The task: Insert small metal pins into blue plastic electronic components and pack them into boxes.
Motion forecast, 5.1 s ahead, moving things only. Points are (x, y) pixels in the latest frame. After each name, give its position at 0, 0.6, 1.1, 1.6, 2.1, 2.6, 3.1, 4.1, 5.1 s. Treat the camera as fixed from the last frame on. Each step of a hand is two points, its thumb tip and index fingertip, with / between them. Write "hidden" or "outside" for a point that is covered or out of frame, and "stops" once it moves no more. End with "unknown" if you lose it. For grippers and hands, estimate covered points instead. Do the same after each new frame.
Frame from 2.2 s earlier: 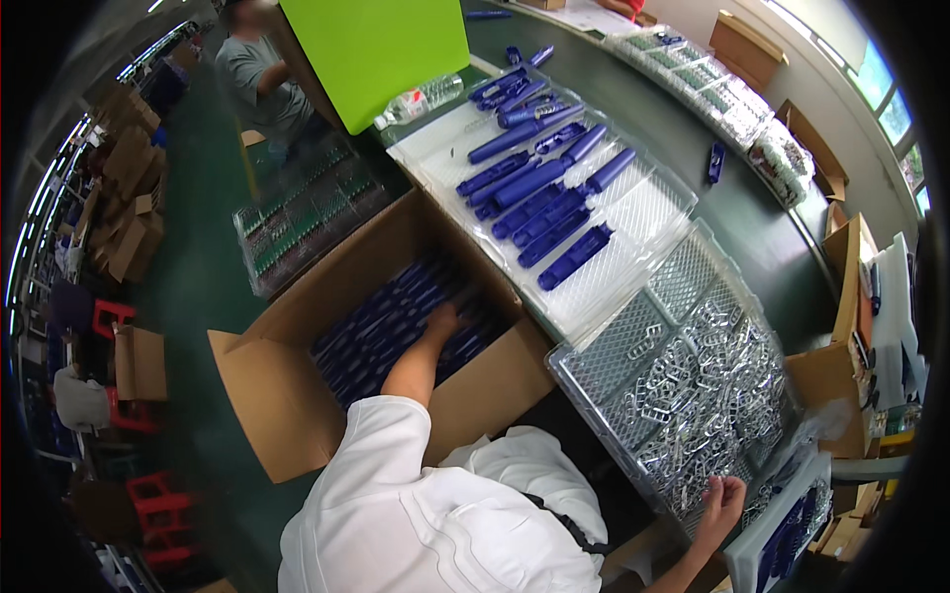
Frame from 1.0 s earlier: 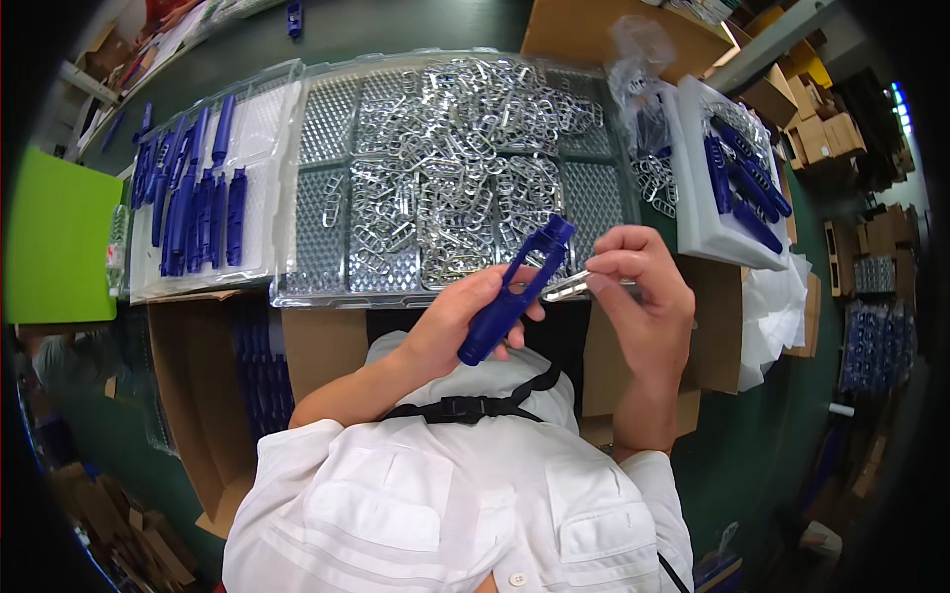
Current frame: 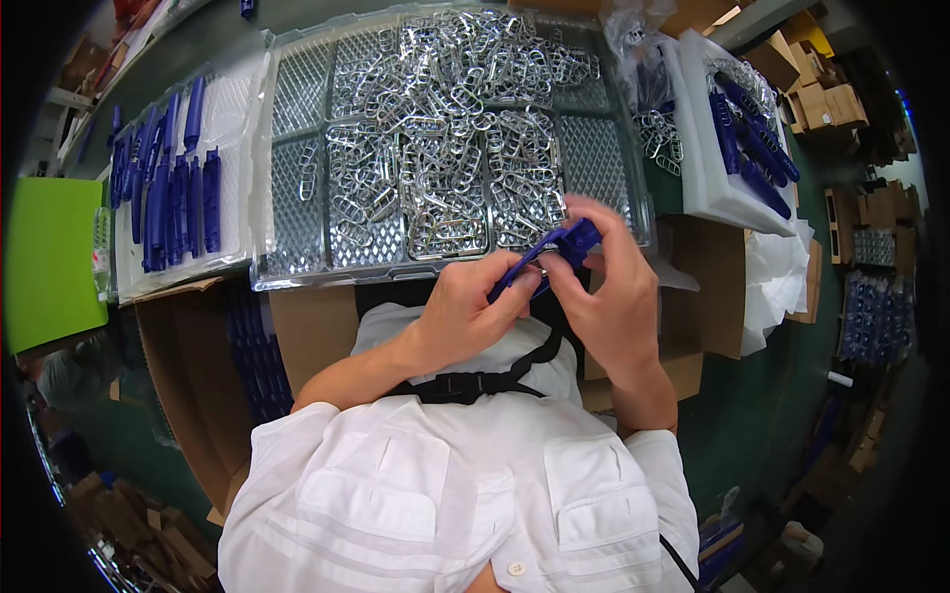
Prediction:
blue plastic housing: (540, 261) (536, 240) (500, 218) outside outside stops
silver metal insert: (539, 270) (533, 246) (513, 215) outside hidden hidden hidden hidden hidden
blue plastic housing: hidden hidden hidden hidden hidden hidden hidden (490, 196) (535, 255)
silver metal insert: hidden hidden hidden hidden hidden hidden (543, 169) (560, 230) (534, 260)
left hand: (528, 277)/(533, 279) (520, 255)/(520, 259) (471, 268)/(456, 194) outside (120, 281)/(122, 269) (307, 303)/(287, 303) (243, 343)/(244, 341) (482, 240)/(491, 196) (511, 291)/(538, 249)
right hand: (565, 242)/(591, 211) (545, 233)/(563, 207) (546, 255)/(560, 201) (532, 226)/(525, 200) (560, 202)/(552, 180) (545, 172)/(548, 165) (530, 180)/(530, 146) (571, 230)/(563, 218) (569, 242)/(574, 231)

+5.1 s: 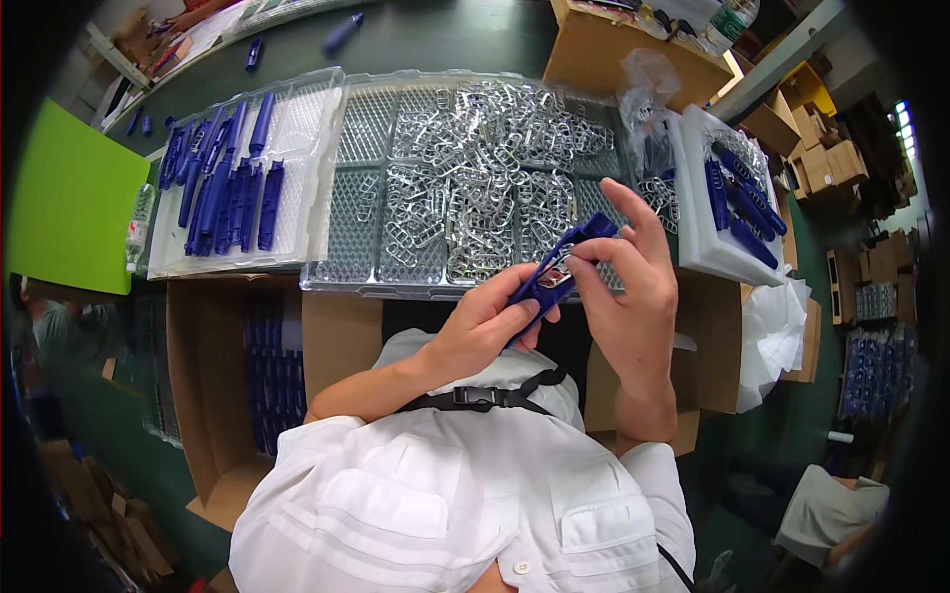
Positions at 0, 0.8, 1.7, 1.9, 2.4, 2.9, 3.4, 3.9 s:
blue plastic housing: (555, 273) (551, 260) (563, 255) (566, 265) (568, 247) (551, 275) (463, 54) hidden
silver metal insert: (555, 273) (558, 256) (563, 255) (561, 265) (561, 245) (558, 271) (474, 40) hidden
left hand: (534, 303)/(556, 273) (547, 269)/(552, 280) (552, 258)/(556, 264) (551, 265)/(553, 270) (547, 250)/(541, 251) (515, 300)/(525, 234) (461, 69)/(454, 49) (163, 214)/(180, 204)
right hand: (581, 261)/(585, 251) (571, 255)/(598, 222) (573, 248)/(587, 225) (571, 259)/(587, 232) (574, 242)/(585, 219) (584, 254)/(599, 228) (577, 243)/(583, 228) (555, 254)/(551, 234)

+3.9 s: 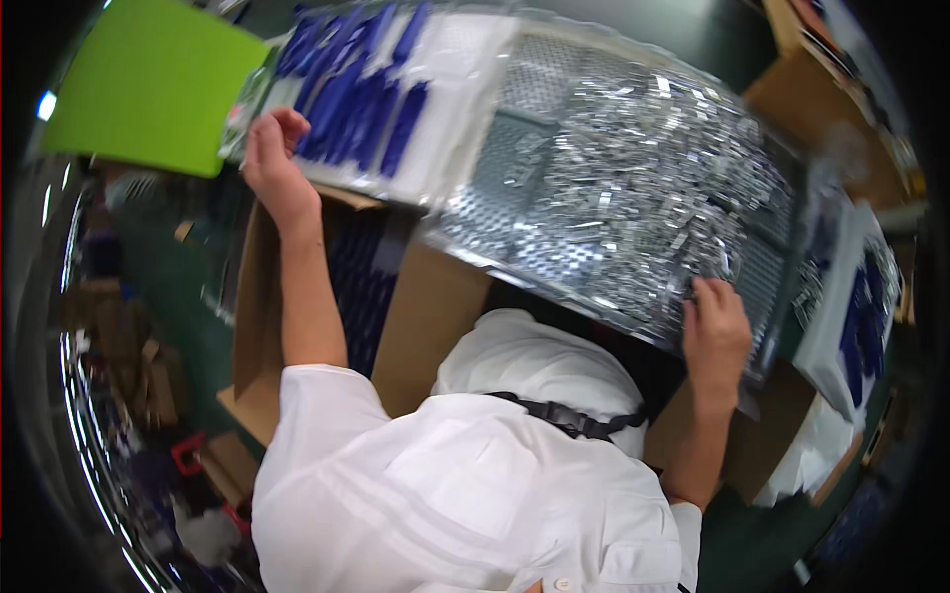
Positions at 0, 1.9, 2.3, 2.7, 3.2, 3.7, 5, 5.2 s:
blue plastic housing: hidden (623, 356) (664, 331) (689, 355) (692, 352) (688, 353) outside outside
silver metal insert: hidden (749, 338) (714, 361) (664, 348) (657, 343) hidden hidden hidden
left hand: (263, 119)/(288, 110) (631, 327)/(649, 302) (632, 342)/(665, 298) (625, 361)/(665, 332) (646, 363)/(654, 351) (653, 343)/(639, 347) outside (275, 45)/(307, 38)
right hand: (696, 304)/(701, 283) (753, 338)/(755, 316) (730, 361)/(743, 336) (698, 347)/(704, 340) (693, 333)/(722, 321) (674, 333)/(706, 322) (704, 310)/(709, 299) (718, 315)/(725, 311)

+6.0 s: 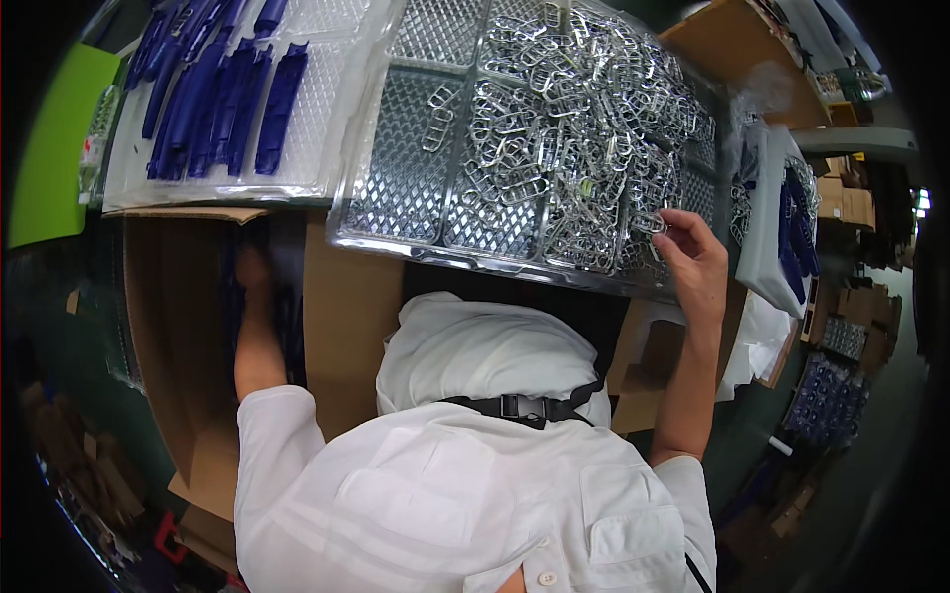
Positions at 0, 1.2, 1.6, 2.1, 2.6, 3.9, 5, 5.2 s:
blue plastic housing: hidden (606, 230) (662, 241) (717, 288) (735, 301) (765, 302) outside outside
silver metal insert: (649, 224) (636, 230) (654, 227) (684, 276) (656, 281) (677, 258) hidden hidden
left hand: (263, 247)/(244, 243) (509, 211)/(560, 202) (571, 213)/(604, 216) (621, 273)/(631, 255) (617, 282)/(632, 265) (638, 300)/(653, 247) unknown
right hand: (658, 234)/(662, 211) (635, 242)/(646, 226) (669, 235)/(678, 226) (700, 280)/(708, 266) (679, 267)/(690, 262) (686, 268)/(722, 242) (661, 244)/(673, 240) (678, 239)/(679, 234)

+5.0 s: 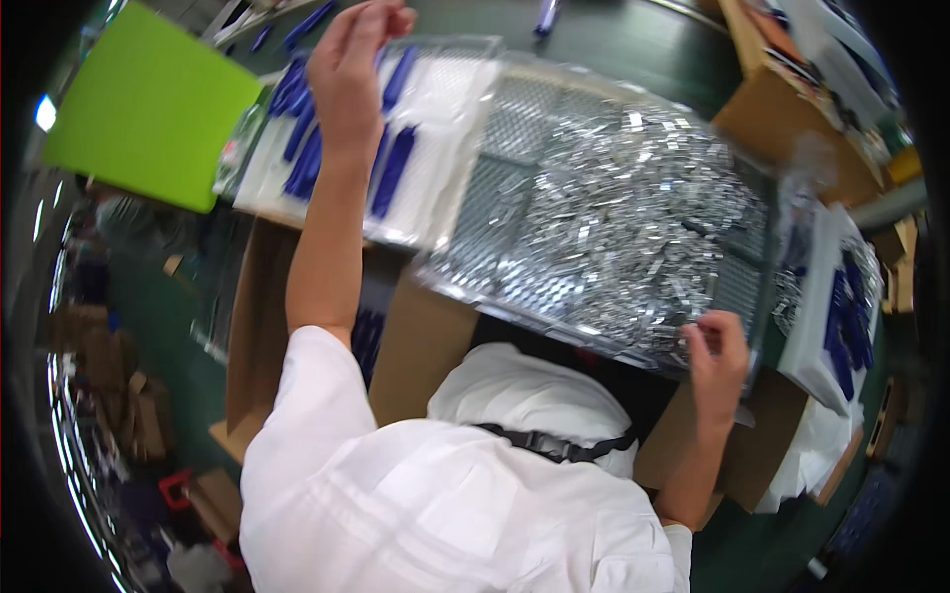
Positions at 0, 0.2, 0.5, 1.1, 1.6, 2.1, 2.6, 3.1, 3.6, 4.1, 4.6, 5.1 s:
blue plastic housing: hidden hidden hidden hidden (329, 303) (616, 326) (663, 341) (663, 349) (660, 355) (657, 356) (666, 354) (634, 221)
silver metal insert: hidden hidden hidden (696, 313) (674, 321) (703, 331) (680, 361) (664, 354) (660, 357) (660, 364) (678, 343) (652, 221)
left hand: (375, 13)/(399, 7) (257, 217)/(274, 225) (350, 288)/(347, 291) (352, 278)/(337, 272) (318, 312)/(342, 287) (597, 315)/(629, 322) (637, 371)/(666, 343) (632, 371)/(658, 350) (647, 368)/(650, 361) (648, 358)/(638, 361) (632, 364)/(663, 325) (613, 237)/(626, 179)
right hand: (693, 329)/(704, 325) (714, 327)/(717, 322) (722, 317)/(726, 310) (712, 311)/(714, 302) (685, 322)/(686, 318) (708, 326)/(704, 308) (699, 356)/(710, 342) (688, 351)/(696, 347) (692, 346)/(727, 327) (677, 359)/(705, 347) (685, 363)/(736, 345) (671, 339)/(678, 319)

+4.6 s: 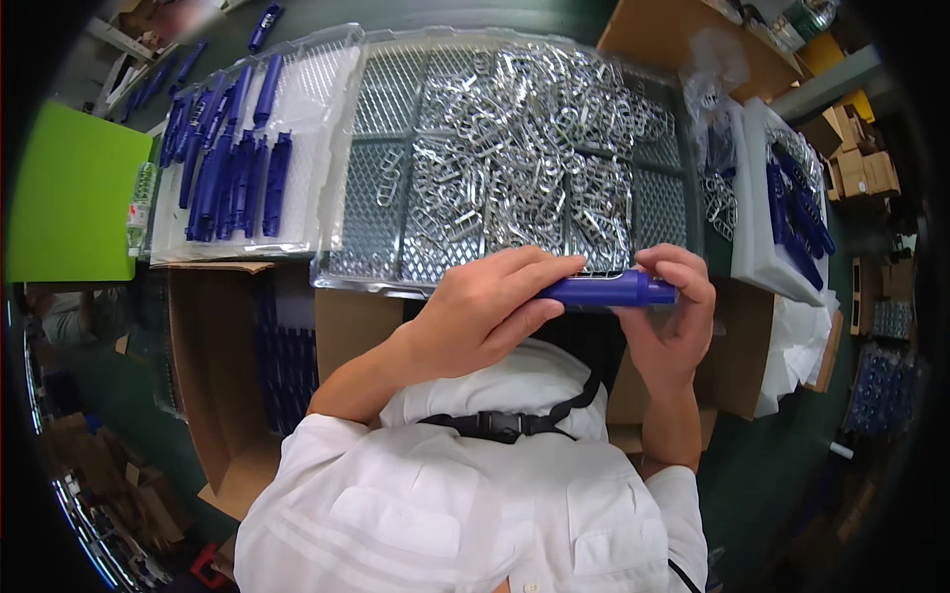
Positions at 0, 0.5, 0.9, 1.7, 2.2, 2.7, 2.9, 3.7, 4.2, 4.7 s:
blue plastic housing: (597, 291) (525, 164) (315, 11) (315, 11) (315, 11) (315, 11) (315, 11) (315, 11) hidden hidden
silver metal insert: (600, 276) (534, 155) hidden hidden hidden hidden hidden hidden hidden hidden
blue plastic housing: hidden hidden hidden hidden (252, 316) (368, 291) (507, 289) (603, 301) (603, 303) (601, 310)
silver metal insert: hidden hidden hidden hidden (609, 230) (619, 239) (624, 244) (602, 308) (595, 312) (593, 317)
left hand: (554, 312)/(576, 261) (497, 184)/(491, 118) outside (280, 310)/(267, 310) (258, 316)/(249, 314) (347, 323)/(382, 274) (480, 311)/(517, 276) (564, 330)/(590, 306) (559, 328)/(584, 308) (564, 328)/(582, 309)
right hand: (616, 295)/(668, 262) (601, 274)/(602, 251) (606, 253)/(604, 242) (615, 244)/(612, 225) (611, 247)/(608, 226) (615, 240)/(610, 221) (641, 255)/(637, 224) (635, 305)/(642, 294) (626, 298)/(629, 294) (625, 299)/(631, 298)

